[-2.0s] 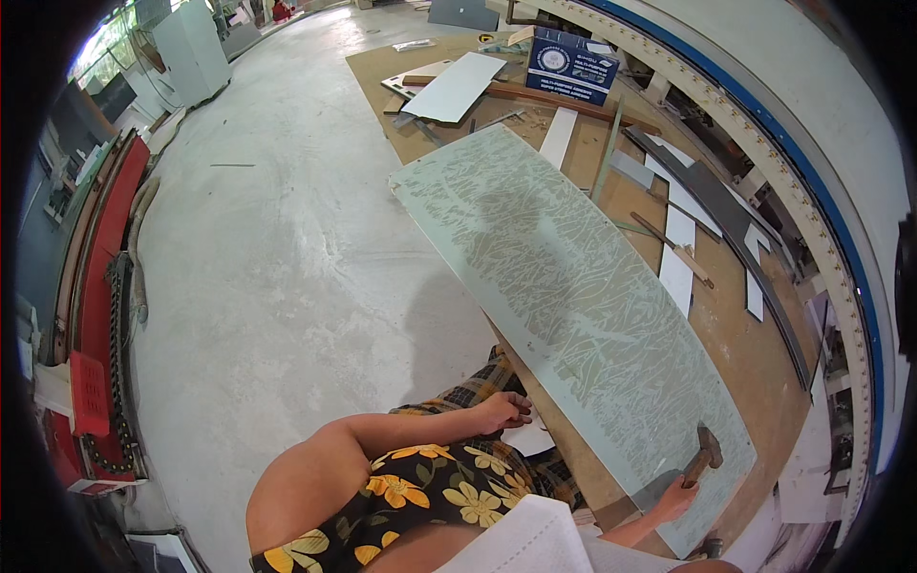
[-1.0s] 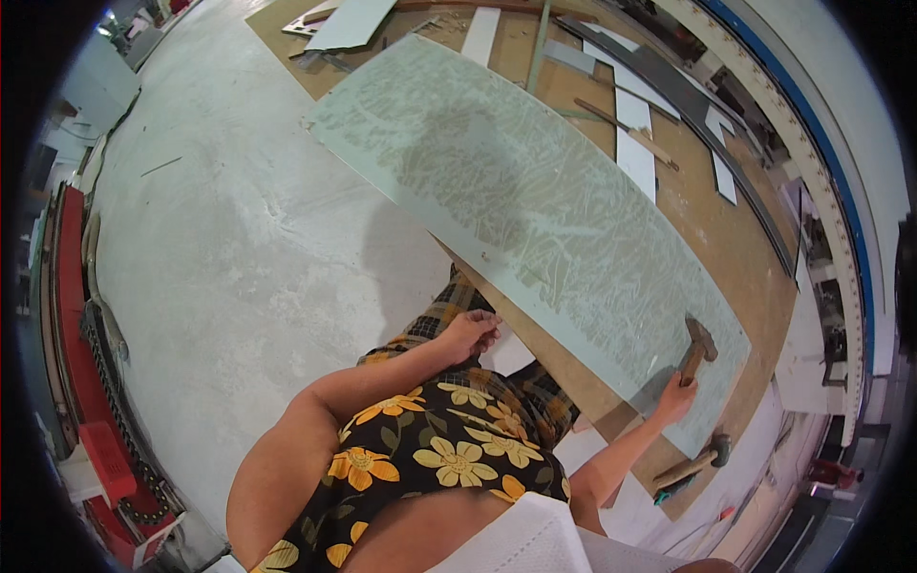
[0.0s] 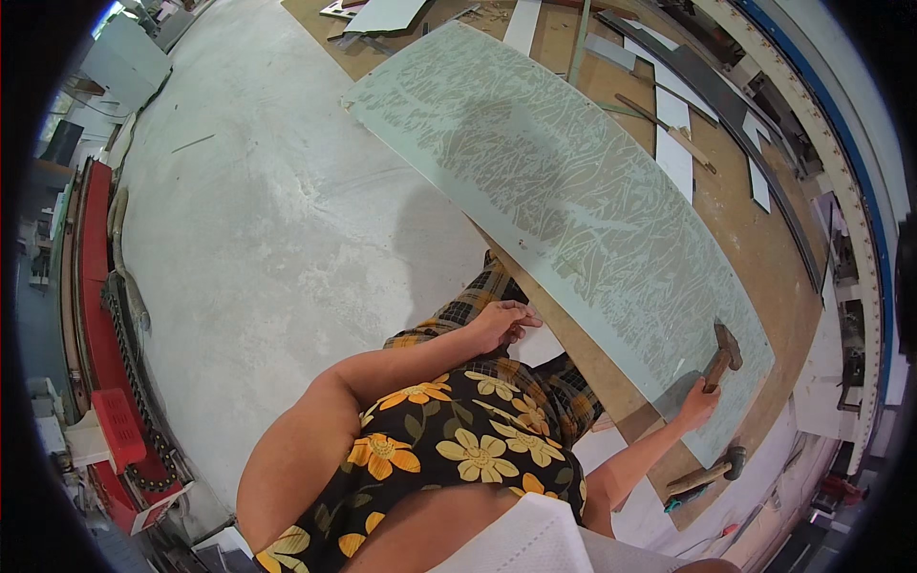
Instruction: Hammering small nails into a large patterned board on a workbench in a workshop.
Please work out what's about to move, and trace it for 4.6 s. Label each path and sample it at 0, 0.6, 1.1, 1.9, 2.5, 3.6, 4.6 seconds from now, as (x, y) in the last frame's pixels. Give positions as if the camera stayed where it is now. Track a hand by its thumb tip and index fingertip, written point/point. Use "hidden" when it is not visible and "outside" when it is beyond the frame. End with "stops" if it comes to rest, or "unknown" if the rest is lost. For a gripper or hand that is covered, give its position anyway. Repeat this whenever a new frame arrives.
steel hammer with wooden handle: (718, 365) (715, 367) (714, 366) (718, 383) (711, 419) (633, 441) (637, 425)
left hand: (524, 312)/(529, 313) (511, 311)/(519, 310) (537, 333)/(538, 334) (635, 376)/(643, 372) (634, 378)/(644, 379) (611, 365)/(631, 361) (613, 368)/(630, 365)
right hand: (701, 379)/(715, 385) (698, 379)/(709, 387) (696, 377)/(707, 385) (703, 384)/(698, 390) (694, 416)/(688, 421) (614, 446)/(613, 446) (619, 432)/(618, 430)

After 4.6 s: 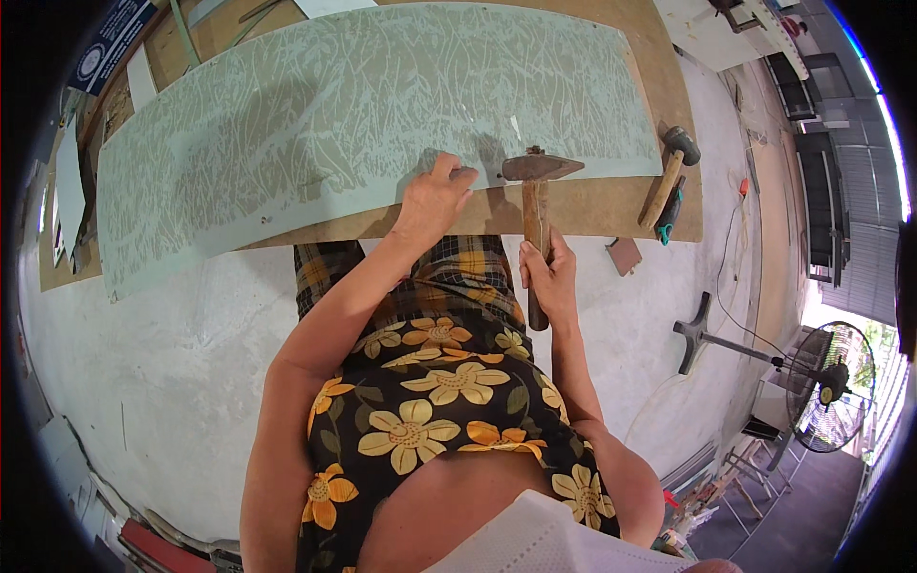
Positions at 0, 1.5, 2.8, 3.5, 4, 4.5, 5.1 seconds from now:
steel hammer with wooden handle: (536, 218) (552, 217) (557, 202) (543, 204) (578, 209) (578, 213) (574, 216)
left hand: (463, 195)/(471, 176) (466, 193)/(470, 174) (418, 164)/(426, 153) (502, 75)/(500, 69) (602, 108)/(598, 110) (646, 144)/(646, 143) (642, 151)/(643, 146)
right hand: (526, 241)/(524, 240) (540, 241)/(538, 238) (541, 225)/(547, 210) (531, 227)/(542, 210) (563, 231)/(566, 218) (566, 231)/(564, 227) (561, 231)/(558, 220)

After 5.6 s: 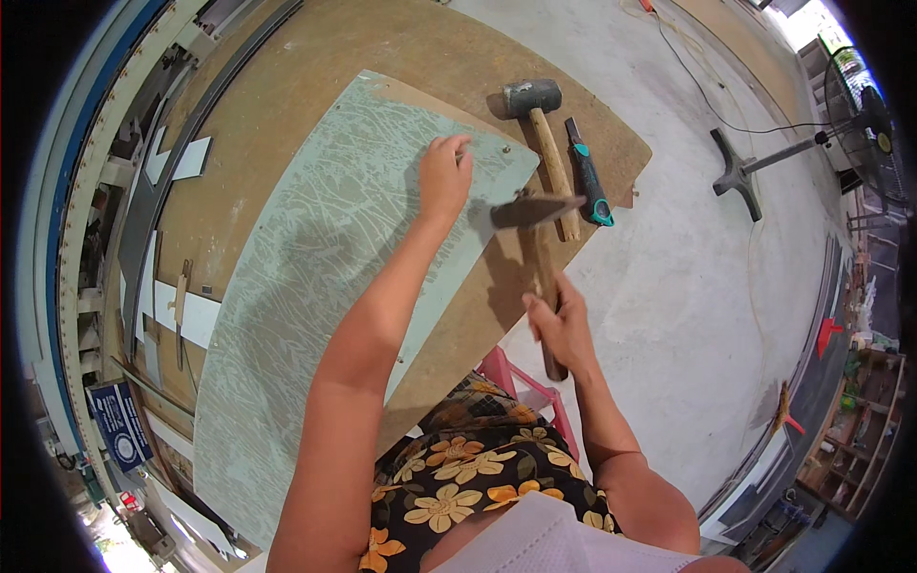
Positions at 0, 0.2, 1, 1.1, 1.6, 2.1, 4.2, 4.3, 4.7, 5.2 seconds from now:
steel hammer with wooden handle: (542, 261) (554, 217) (538, 180) (535, 182) (478, 259) (423, 261) (422, 253) stops
black and teal utility knife: (589, 176) (589, 176) (589, 176) (589, 176) (589, 176) (589, 176) (215, 233) (214, 239) (212, 261) (212, 261)
left hand: (471, 158)/(467, 138) (466, 182)/(466, 162) (466, 184)/(468, 162) (467, 182)/(468, 159) (410, 196)/(416, 173) (286, 368)/(284, 354) (336, 434)/(322, 428) (336, 435)/(322, 429) (337, 434)/(324, 429) (332, 436)/(317, 432)
right hand: (528, 297)/(529, 276) (540, 247)/(547, 225) (526, 208)/(537, 187) (526, 210)/(537, 189) (488, 290)/(490, 256) (458, 288)/(451, 245) (231, 239)/(233, 215) (230, 244)/(230, 219) (256, 346)/(239, 332) (314, 359)/(292, 334)

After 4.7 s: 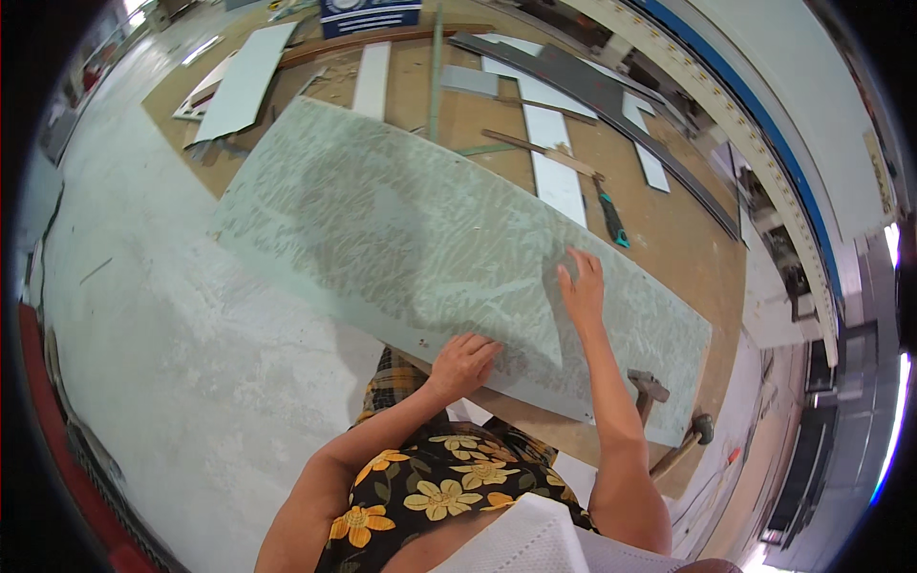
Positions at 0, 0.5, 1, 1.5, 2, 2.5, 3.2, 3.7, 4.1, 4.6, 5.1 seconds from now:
slim grey metal tool: hidden (294, 89) (294, 89) (308, 85) (319, 63) (326, 67) (314, 85) (284, 89) stops
left hand: (487, 357)/(498, 347) (493, 357)/(505, 345) (306, 114)/(312, 105) (305, 93)/(294, 108) (296, 84)/(304, 78) (313, 81)/(311, 81) (300, 97)/(299, 101) (277, 106)/(278, 106) (298, 89)/(300, 89) (311, 85)/(314, 83) (315, 90)/(314, 87)
right hand: (561, 269)/(573, 251) (551, 327)/(571, 306) (537, 341)/(570, 313) (537, 350)/(573, 320) unknown

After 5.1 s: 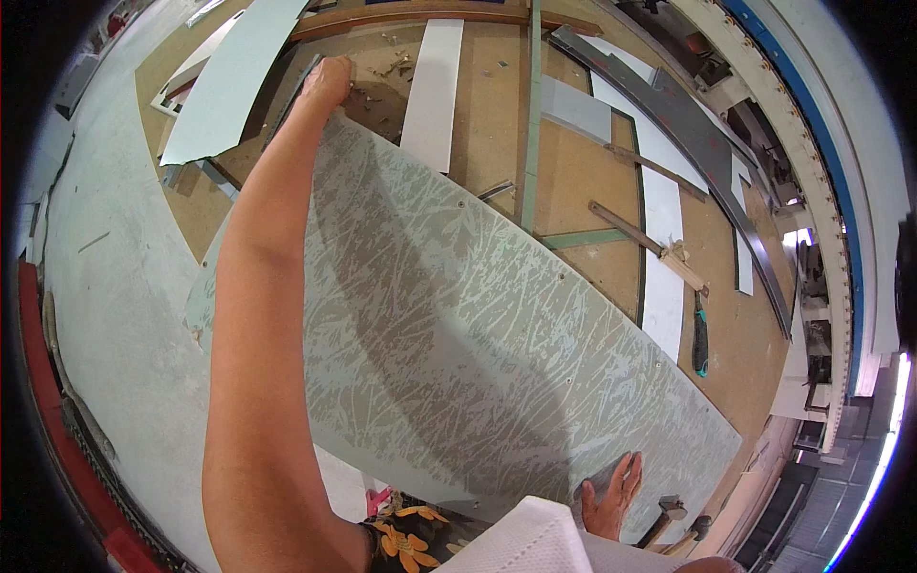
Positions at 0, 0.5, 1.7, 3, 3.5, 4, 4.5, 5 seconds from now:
handful of small nails: hidden hidden hidden hidden hidden hidden (622, 498) (631, 529)
left hand: (342, 77)/(341, 72) (345, 75)/(351, 70) (356, 88)/(358, 81) (355, 70)/(353, 74) unknown

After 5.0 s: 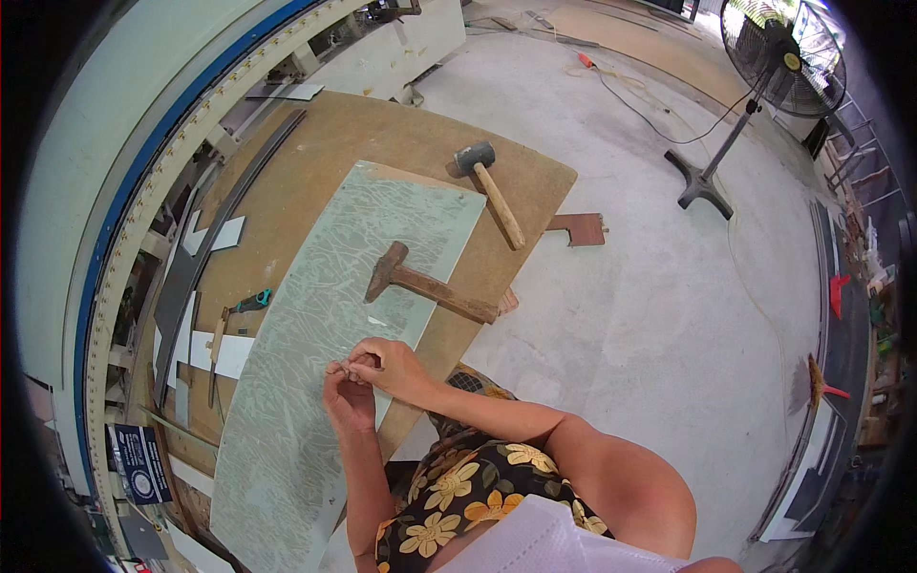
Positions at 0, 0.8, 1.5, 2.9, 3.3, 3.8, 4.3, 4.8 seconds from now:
handful of small nails: (345, 372) (359, 371) (329, 406) (332, 409) (345, 390) (345, 387) (354, 408) (386, 422)
left hand: (342, 372)/(339, 373) (350, 373)/(348, 363) (316, 404)/(321, 401) (324, 411)/(326, 403) (338, 394)/(338, 380) (336, 387)/(342, 367) (348, 410)/(347, 389) (375, 422)/(378, 399)
right hand: (354, 366)/(354, 359) (400, 328)/(396, 321) (427, 172)/(427, 172) (409, 188)/(410, 187) (363, 361)/(349, 351) (353, 385)/(345, 378) (384, 393)/(370, 382) (394, 419)/(383, 415)

